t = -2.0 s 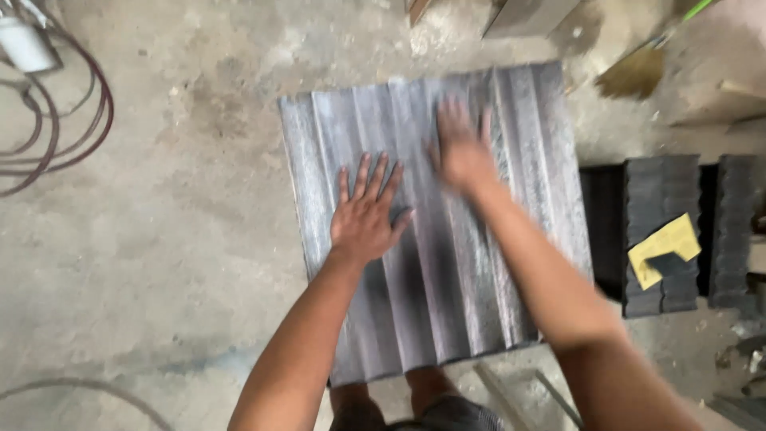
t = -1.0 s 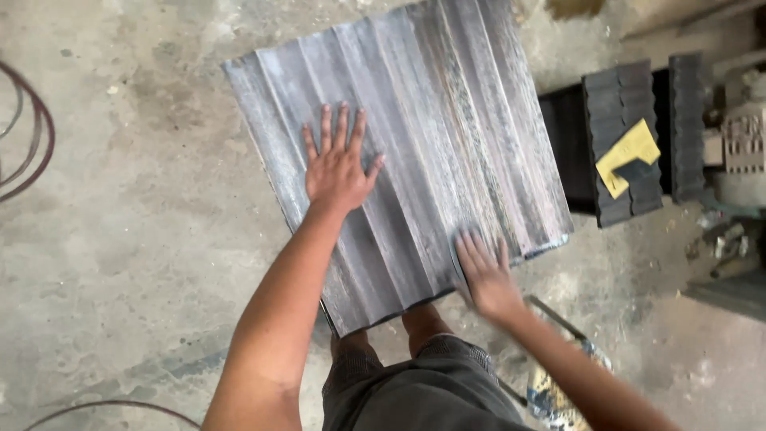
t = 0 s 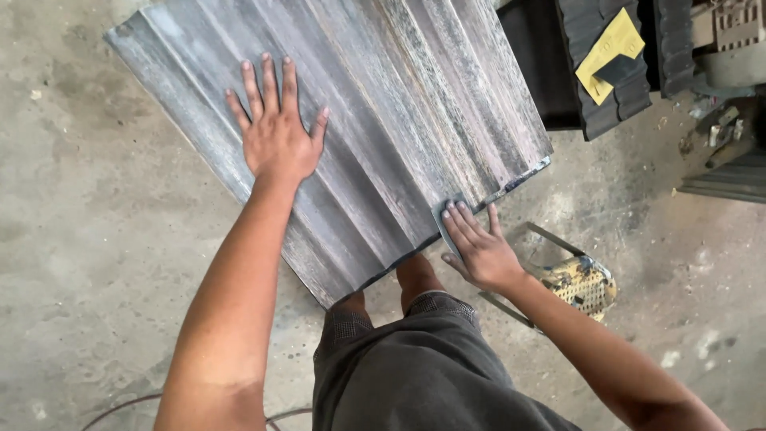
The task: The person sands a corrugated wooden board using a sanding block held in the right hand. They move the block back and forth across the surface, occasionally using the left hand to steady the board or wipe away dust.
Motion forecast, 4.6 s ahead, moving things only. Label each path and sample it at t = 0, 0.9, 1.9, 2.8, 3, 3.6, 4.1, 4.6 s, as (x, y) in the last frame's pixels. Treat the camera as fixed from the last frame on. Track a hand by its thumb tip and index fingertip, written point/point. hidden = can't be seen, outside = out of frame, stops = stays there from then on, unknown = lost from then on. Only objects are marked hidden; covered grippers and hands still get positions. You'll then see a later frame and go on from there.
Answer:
gray sanding block: (456, 224) hidden (471, 173) (333, 33) (452, 222) (478, 186) outside outside
left hand: (328, 106)/(286, 59) (324, 107)/(284, 63) (463, 261)/(434, 205) (428, 269)/(388, 241) (428, 296)/(400, 263) (393, 179)/(351, 152) (380, 165)/(336, 144) (380, 165)/(336, 144)

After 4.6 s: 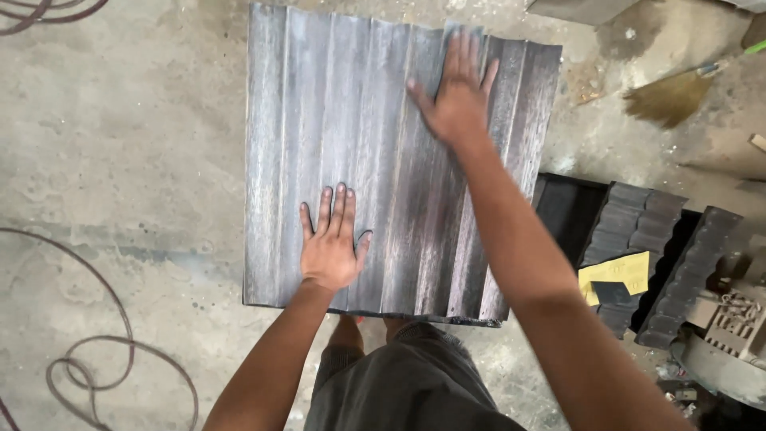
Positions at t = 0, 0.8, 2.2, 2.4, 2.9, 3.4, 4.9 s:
gray sanding block: (462, 46) (464, 58) (445, 211) (445, 180) (433, 271) (420, 310) (423, 302)
right hand: (408, 85)/(454, 41) (410, 82)/(461, 47) (398, 245)/(435, 199) (400, 198)/(440, 159) (380, 304)/(428, 265) (387, 317)/(418, 289) (389, 323)/(419, 286)

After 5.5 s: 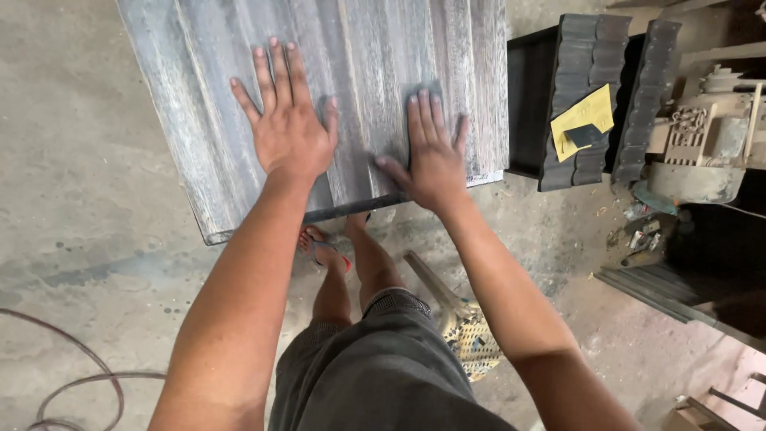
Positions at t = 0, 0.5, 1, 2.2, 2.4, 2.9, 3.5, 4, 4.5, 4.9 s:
gray sanding block: (423, 110) (411, 5) hidden (502, 321) (506, 262) (470, 135) (467, 153) (467, 186) (462, 169) (449, 61)
left hand: (331, 96)/(289, 47) (329, 99)/(288, 48) (330, 96)/(287, 45) (489, 342)/(466, 286) (524, 266)/(492, 236) (504, 150)/(478, 108) (508, 153)/(475, 120) (502, 183)/(475, 151) (502, 171)/(469, 140) (492, 62)/(456, 23)
right hand: (373, 166)/(414, 104) (360, 58)/outside unknown

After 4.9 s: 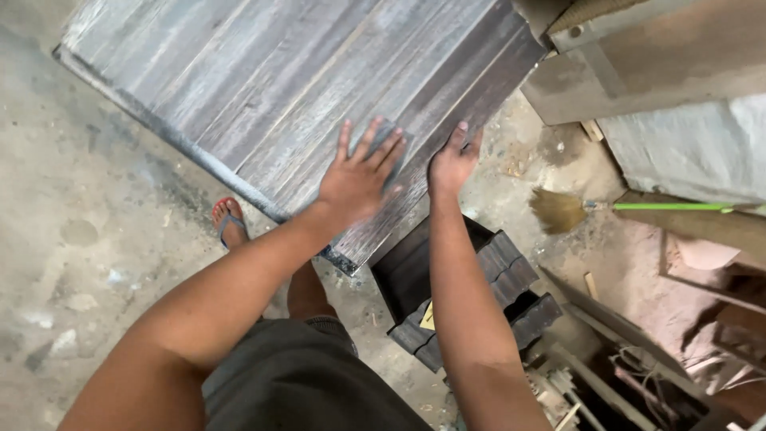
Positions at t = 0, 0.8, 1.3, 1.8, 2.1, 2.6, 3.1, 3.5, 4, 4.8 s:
gray sanding block: (383, 151) (394, 139) (400, 131) (397, 138) (399, 137) (398, 149) (425, 126) (348, 217) (438, 122) (489, 75)
left hand: (407, 181)/(408, 134) (413, 176)/(417, 130) (418, 172)/(421, 127) (416, 174)/(423, 128) (418, 173)/(423, 126) (416, 188)/(420, 142) (433, 166)/(442, 123) (365, 248)/(374, 204) (461, 150)/(462, 106) (513, 100)/(515, 56)

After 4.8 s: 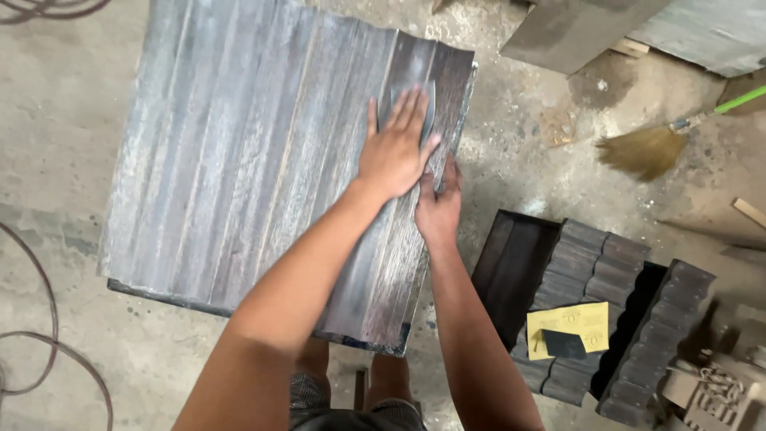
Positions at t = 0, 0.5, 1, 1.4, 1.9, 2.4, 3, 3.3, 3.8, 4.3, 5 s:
gray sanding block: (412, 110) (418, 64) (407, 81) (404, 69) (399, 114) (363, 326) (394, 116) (395, 99) (397, 57) (394, 68) (393, 57)
left hand: (447, 120)/(429, 76) (454, 89)/(431, 45) (448, 108)/(421, 62) (440, 101)/(420, 58) (431, 147)/(415, 96) (342, 316)/(353, 311) (351, 106)/(360, 69) (346, 103)/(352, 59) stops
right hand: (429, 167)/(452, 151) (426, 166)/(452, 151) (427, 164)/(452, 150) (427, 166)/(452, 153) (430, 167)/(448, 152) (393, 335)/(371, 264) (348, 122)/(385, 91) (349, 98)/(389, 68) (362, 75)/(392, 35) (363, 85)/(386, 44) (361, 78)/(384, 39)

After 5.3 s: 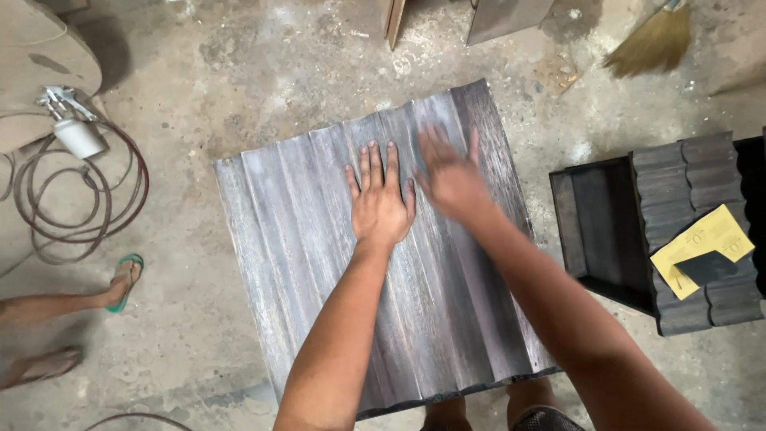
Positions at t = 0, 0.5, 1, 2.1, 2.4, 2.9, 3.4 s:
gray sanding block: (434, 145) (436, 116) (447, 145) (563, 339) (435, 122) (463, 261) (438, 220)
left hand: (410, 183)/(391, 144) (409, 183)/(390, 146) (410, 181)/(389, 145) (493, 386)/(486, 317) outside/(494, 408) (389, 361)/(355, 320) (377, 326)/(339, 288)
right hand: (412, 166)/(417, 125) (405, 151)/(421, 110) (414, 166)/(430, 122) (569, 376)/(552, 331) (432, 157)/(418, 121) (453, 289)/(438, 256) (444, 240)/(424, 209)

